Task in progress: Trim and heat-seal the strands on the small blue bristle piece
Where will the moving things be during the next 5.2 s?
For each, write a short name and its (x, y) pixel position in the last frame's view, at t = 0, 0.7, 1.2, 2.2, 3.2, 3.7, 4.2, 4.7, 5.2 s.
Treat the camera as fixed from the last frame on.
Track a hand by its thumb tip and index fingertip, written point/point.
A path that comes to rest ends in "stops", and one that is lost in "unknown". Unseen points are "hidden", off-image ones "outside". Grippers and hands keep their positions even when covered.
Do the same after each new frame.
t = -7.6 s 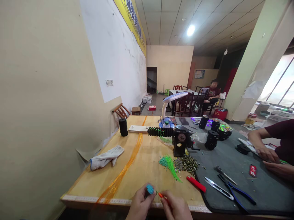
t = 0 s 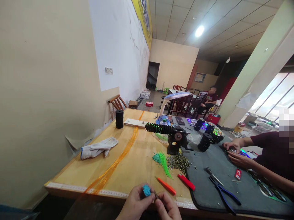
small blue bristle piece: (146, 191) (144, 188) (144, 186) (149, 187) (149, 188) (145, 185) (144, 181) (145, 181) (142, 183)
silver thread snips: (156, 196) (200, 183) (205, 188) stops
red lighter: (187, 182) (187, 182) (185, 176) (161, 195) (161, 195) (178, 182) (184, 184) (187, 188) (187, 188)
left hand: (156, 195)/(153, 195) (155, 189)/(151, 193) (155, 186)/(151, 190) (156, 187)/(155, 191) (157, 188)/(155, 191) (153, 185)/(150, 189) (153, 181)/(151, 180) (153, 185)/(148, 183) (151, 185)/(149, 187)
right hand: (157, 200)/(155, 205) (198, 182)/(200, 182) (184, 177)/(181, 178) (159, 185)/(154, 193) (155, 190)/(156, 189) (178, 178)/(174, 183) (179, 183)/(181, 176) (156, 186)/(150, 184) (156, 189)/(152, 187)

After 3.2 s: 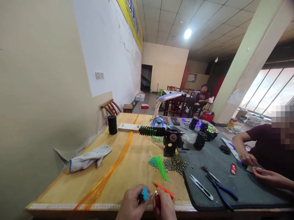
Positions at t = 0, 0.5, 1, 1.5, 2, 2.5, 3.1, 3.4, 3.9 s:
small blue bristle piece: (145, 195) (140, 193) (139, 189) (140, 189) (137, 191) (138, 194) (138, 195) (140, 196) (140, 197)
red lighter: (158, 201) (175, 185) (181, 186) (184, 189) stops
left hand: (153, 194)/(151, 198) (149, 191)/(146, 196) (148, 188)/(146, 186) (149, 191)/(144, 189) (147, 192)/(145, 194) (147, 195)/(145, 197) (146, 194)/(145, 198) (147, 196)/(146, 200) (146, 198)/(145, 202)
right hand: (152, 196)/(153, 195) (175, 180)/(172, 186) (176, 185)/(178, 177) (153, 191)/(146, 191) (152, 195)/(149, 194) (152, 196)/(148, 196) stops

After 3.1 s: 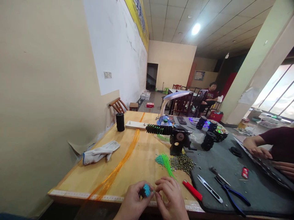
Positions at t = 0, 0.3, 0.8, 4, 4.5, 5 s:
small blue bristle piece: (147, 191) (148, 192) (147, 193) hidden hidden outside

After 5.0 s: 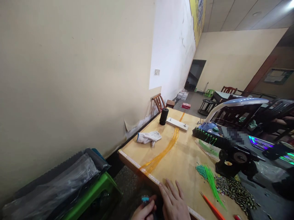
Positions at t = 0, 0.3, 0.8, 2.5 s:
small blue bristle piece: (145, 200) (145, 193) (143, 190) (159, 197)
left hand: (153, 200)/(156, 197) (155, 191)/(156, 190) (153, 189)/(152, 189) (171, 201)/(168, 205)
right hand: (166, 198)/(158, 185) (169, 199)/(160, 185) (173, 203)/(161, 185) unknown

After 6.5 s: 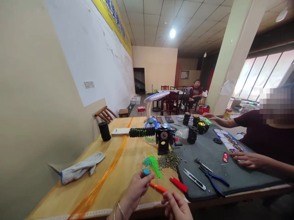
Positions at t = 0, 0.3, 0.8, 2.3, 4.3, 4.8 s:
small blue bristle piece: (146, 173) (141, 184) (142, 200) (139, 188) stops
red lighter: (179, 185) (179, 185) (179, 185) (157, 201) hidden (161, 197)
left hand: (155, 171)/(150, 177) (151, 181)/(146, 189) (151, 203)/(151, 206) (148, 187)/(150, 187) (149, 186)/(149, 186) (149, 188)/(152, 184)

